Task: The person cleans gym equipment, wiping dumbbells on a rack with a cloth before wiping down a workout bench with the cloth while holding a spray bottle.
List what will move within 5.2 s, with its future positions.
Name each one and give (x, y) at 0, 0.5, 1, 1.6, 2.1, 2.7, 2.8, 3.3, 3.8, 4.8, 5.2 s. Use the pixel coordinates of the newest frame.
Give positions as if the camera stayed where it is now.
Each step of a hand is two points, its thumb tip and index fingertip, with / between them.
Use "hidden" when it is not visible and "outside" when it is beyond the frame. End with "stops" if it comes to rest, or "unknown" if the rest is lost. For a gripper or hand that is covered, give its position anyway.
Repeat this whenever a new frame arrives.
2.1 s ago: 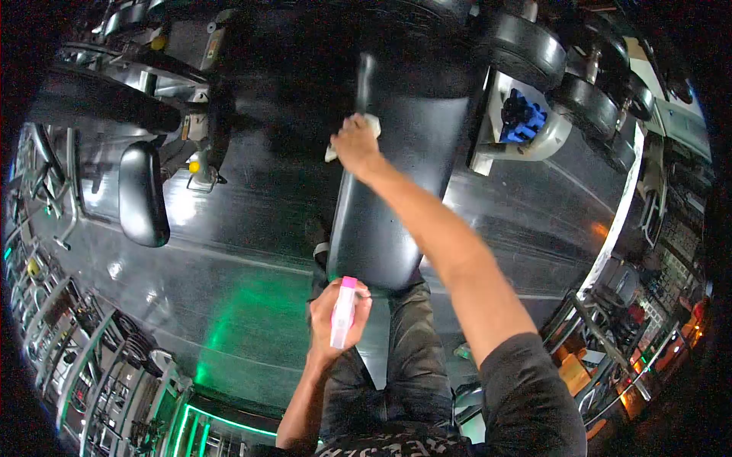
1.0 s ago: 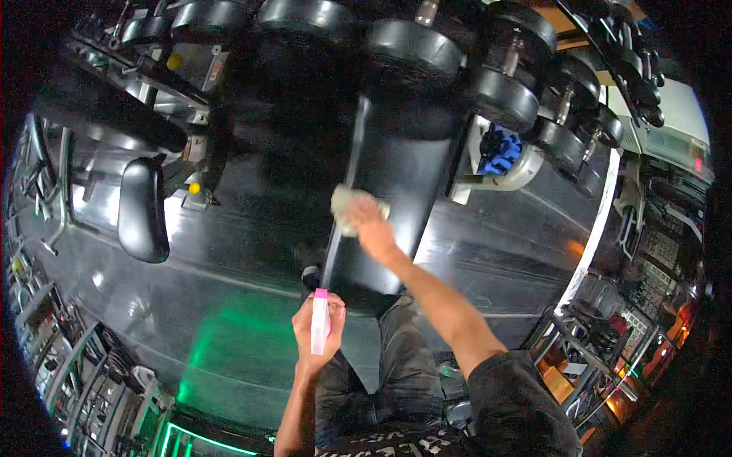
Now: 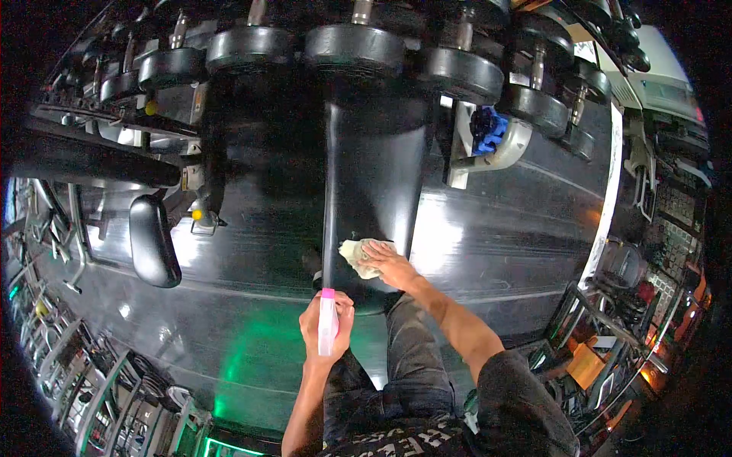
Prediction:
pale cleaning cloth: (363, 256) (397, 142) (399, 244) (406, 180) (450, 159) (418, 187) (413, 218) (402, 100) (357, 246) (325, 234) (325, 297)
pink and white spray bottle: (328, 320) (350, 317) (365, 311) (386, 297) (389, 293) (383, 301) (380, 306) (365, 315) (340, 335) (273, 365) (297, 376)
left hand: (350, 304)/(344, 301) (372, 301)/(369, 296) (386, 296)/(382, 291) (403, 282)/(401, 276) (404, 277)/(402, 273) (399, 285)/(395, 280) (397, 291)/(393, 287) (382, 299)/(378, 295) (358, 322)/(356, 317) (284, 354)/(281, 350) (307, 364)/(303, 362)
right hand: (381, 266)/(360, 254) (407, 166)/(394, 145) (409, 250)/(400, 235) (411, 206)/(404, 183) (453, 163)/(456, 150) (416, 211)/(419, 181) (416, 237)/(414, 210) (395, 115)/(392, 95) (370, 247)/(357, 235) (314, 243)/(315, 235) (321, 309)/(321, 299)

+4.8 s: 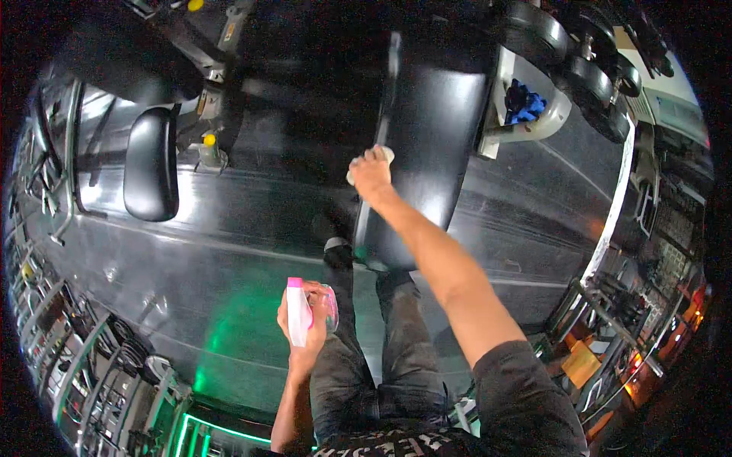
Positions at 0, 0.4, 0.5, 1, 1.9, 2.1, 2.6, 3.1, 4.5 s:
pale cleaning cloth: (371, 163) (354, 243) (357, 251) (398, 266) (447, 229) (464, 184) (472, 100) (433, 196) (396, 144)
pink and white spray bottle: (304, 310) (333, 329) (341, 335) (385, 346) (376, 330) (375, 325) (373, 317) (347, 307) (326, 323)
left hand: (323, 294)/(319, 288) (349, 312)/(344, 309) (356, 318)/(351, 316) (400, 329)/(396, 327) (390, 313)/(387, 312) (389, 308)/(386, 306) (387, 299)/(383, 295) (367, 292)/(364, 288) (353, 306)/(349, 300)
right hand: (357, 172)/(356, 165) (349, 257)/(348, 246) (357, 267)/(355, 255) (401, 283)/(391, 271) (461, 236)/(456, 234) (475, 192)/(470, 192) (473, 130)/(474, 103) (443, 213)/(435, 191) (403, 166)/(396, 150)

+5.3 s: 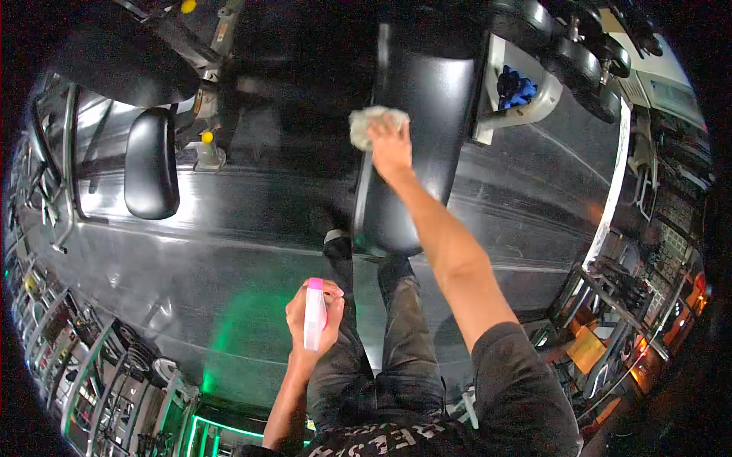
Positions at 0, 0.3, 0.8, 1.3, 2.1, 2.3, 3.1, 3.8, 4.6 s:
pale cleaning cloth: (373, 126) (356, 208) (402, 124) (429, 164) (363, 201) (356, 238) (370, 208) (395, 155) (376, 239)
pink and white spray bottle: (315, 313) (336, 325) (363, 355) (401, 371) (340, 372) (336, 372) (330, 366) (342, 362) (347, 361)
left hand: (339, 293)/(334, 290) (361, 305)/(355, 302) (385, 334)/(378, 332) (423, 351)/(417, 346) (358, 358)/(353, 356) (355, 358)/(350, 357) (349, 353)/(343, 347) (361, 348)/(357, 343) (368, 347)/(362, 341)
right hand: (381, 141)/(370, 126) (361, 208)/(353, 199) (410, 141)/(398, 129) (436, 146)/(424, 145) (351, 214)/(354, 198) (347, 250)/(347, 239) (368, 227)/(369, 207) (394, 181)/(396, 154) (379, 235)/(377, 227)

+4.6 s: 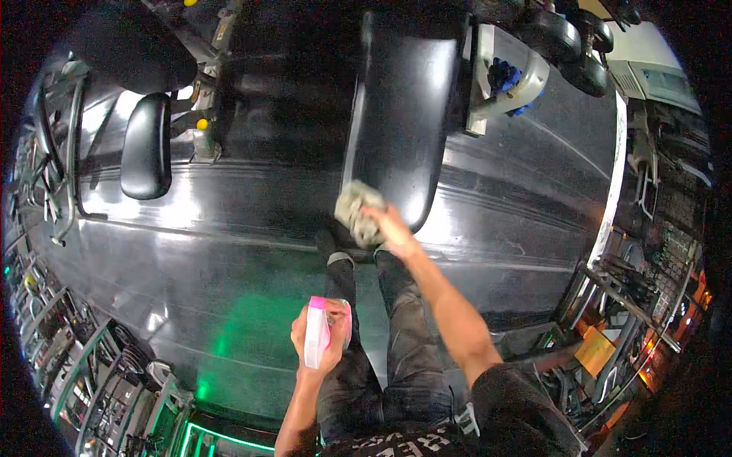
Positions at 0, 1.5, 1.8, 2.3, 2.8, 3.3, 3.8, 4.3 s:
pale cleaning cloth: (360, 211) (399, 134) (378, 217) (383, 198) (378, 220) (381, 206) (359, 236) (368, 198)
pink and white spray bottle: (318, 330) (324, 336) (323, 333) (322, 340) (326, 344) (330, 347) (334, 349) (344, 340)
left hand: (342, 315)/(336, 307) (347, 322)/(342, 315) (349, 319)/(343, 314) (346, 322)/(341, 319) (351, 326)/(345, 325) (354, 327)/(350, 325) (357, 329)/(353, 326) (366, 322)/(364, 317)
right hand: (363, 205)/(362, 200) (391, 157)/(393, 135) (379, 237)/(375, 214) (383, 207)/(391, 182) (379, 240)/(377, 213) (383, 212)/(390, 189) (362, 260)/(361, 234) (372, 227)/(364, 206)

